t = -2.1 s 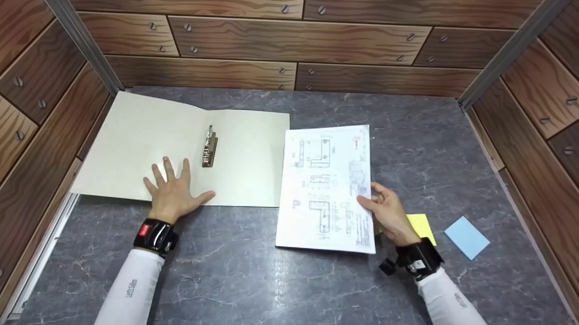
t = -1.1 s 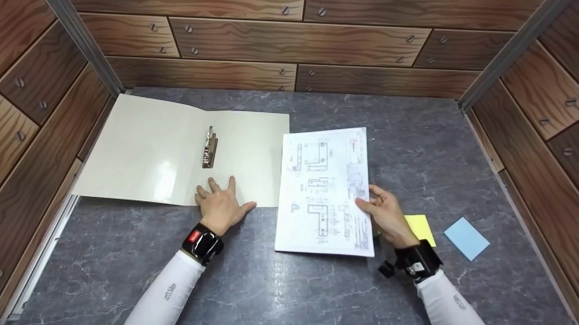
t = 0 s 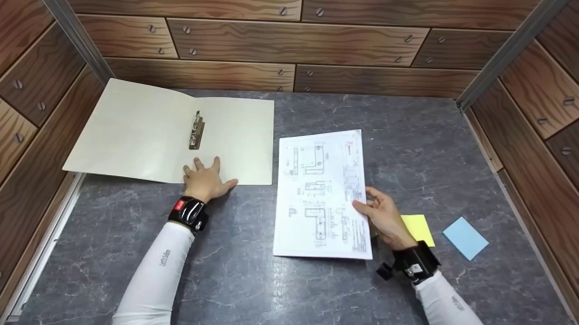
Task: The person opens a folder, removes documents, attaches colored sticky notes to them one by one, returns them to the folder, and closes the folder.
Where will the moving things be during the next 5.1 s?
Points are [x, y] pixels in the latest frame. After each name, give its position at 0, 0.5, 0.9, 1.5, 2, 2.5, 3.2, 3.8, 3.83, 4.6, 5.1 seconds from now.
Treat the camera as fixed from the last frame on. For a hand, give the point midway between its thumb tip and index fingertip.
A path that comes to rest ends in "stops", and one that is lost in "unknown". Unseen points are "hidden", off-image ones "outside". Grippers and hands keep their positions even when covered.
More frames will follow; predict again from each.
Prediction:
stack of technical drawings: [322, 194] [322, 195] [322, 196] [312, 202] [307, 212] [303, 216] [300, 227] [304, 231] stops
right hand: [358, 198] [358, 199] [358, 199] [350, 204] [345, 209] [348, 213] [345, 228] [357, 220] [358, 218] [374, 215] [375, 215]

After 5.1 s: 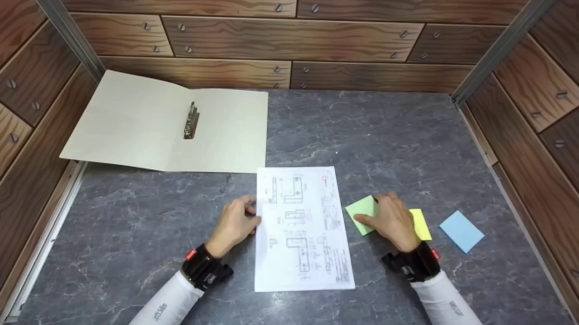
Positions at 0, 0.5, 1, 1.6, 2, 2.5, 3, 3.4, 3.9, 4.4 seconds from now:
green sticky note pad: [363, 214] [363, 213] [349, 195] [319, 192] [304, 198] [299, 199] [300, 202] [300, 202] [301, 206] [302, 210]
left hand: [268, 211] [278, 200] [292, 197] [301, 193] [301, 194] [299, 193] [300, 196] [300, 197] [302, 197] [307, 205]
right hand: [372, 210] [374, 204] [364, 188] [337, 186] [321, 192] [323, 186] [309, 218] [311, 218] [315, 211] [319, 204]

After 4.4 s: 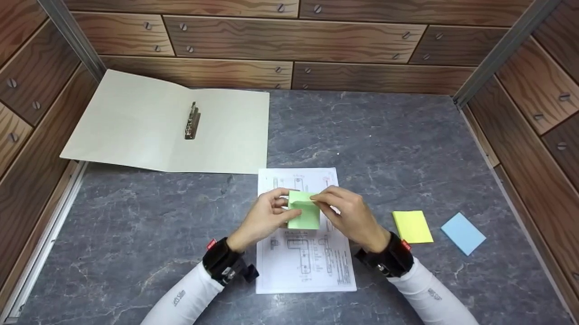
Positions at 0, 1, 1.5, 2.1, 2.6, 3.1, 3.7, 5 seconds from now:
green sticky note pad: [304, 212] [306, 221] [305, 221] [304, 216] [298, 211] [287, 209] [238, 208] [160, 212]
single green sticky note: [304, 199] [311, 207] [316, 205] [320, 199] [325, 191] [329, 185] [331, 185] [327, 190]
left hand: [309, 207] [309, 215] [307, 215] [304, 212] [298, 208] [286, 208] [241, 206] [165, 207]
right hand: [321, 206] [321, 205] [327, 200] [334, 194] [340, 188] [346, 182] [344, 184] [340, 189]

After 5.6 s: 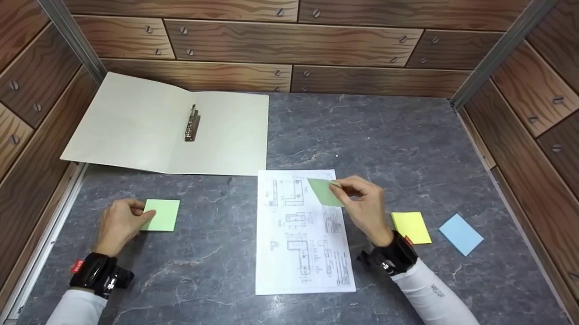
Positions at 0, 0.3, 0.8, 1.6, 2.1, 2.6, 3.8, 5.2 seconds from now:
single green sticky note: [325, 192] [326, 193] [324, 191] [318, 206] [315, 214] [312, 217] [311, 218] [312, 222]
left hand: [163, 212] [176, 207] [246, 210] [290, 233] stops
right hand: [338, 190] [338, 189] [335, 193] [330, 212] [326, 219] [322, 221] [322, 223] [318, 239]

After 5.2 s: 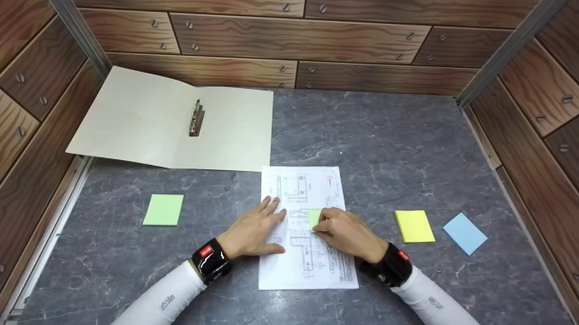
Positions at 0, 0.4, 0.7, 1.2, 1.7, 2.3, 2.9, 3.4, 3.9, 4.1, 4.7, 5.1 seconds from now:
right hand: [321, 235] [320, 237] [320, 238] [319, 235] [318, 234] [327, 230] [335, 230] [342, 230] [344, 230] [344, 230] [343, 230] [347, 219]

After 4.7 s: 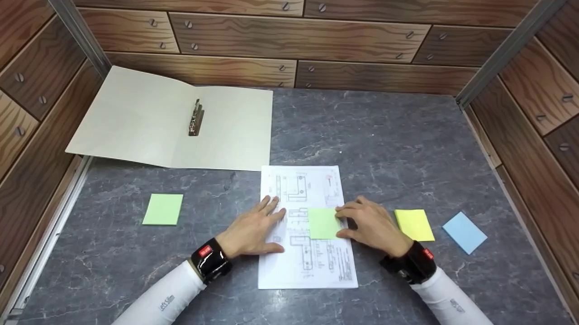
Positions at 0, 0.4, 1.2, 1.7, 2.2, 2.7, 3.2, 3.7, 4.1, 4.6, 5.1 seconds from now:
stack of technical drawings: [304, 225] [304, 225] [304, 225] [305, 225] [304, 226] [305, 227] [305, 226] [302, 224] [289, 223] [278, 222] [281, 223]
single green sticky note: [325, 223] [325, 223] [325, 223] [324, 224] [319, 222] [312, 224] hidden hidden hidden hidden hidden
right hand: [343, 229] [346, 219] [347, 221] [343, 218] [344, 212] [333, 214] [328, 214] [335, 212] [335, 225] [342, 227] [353, 227]

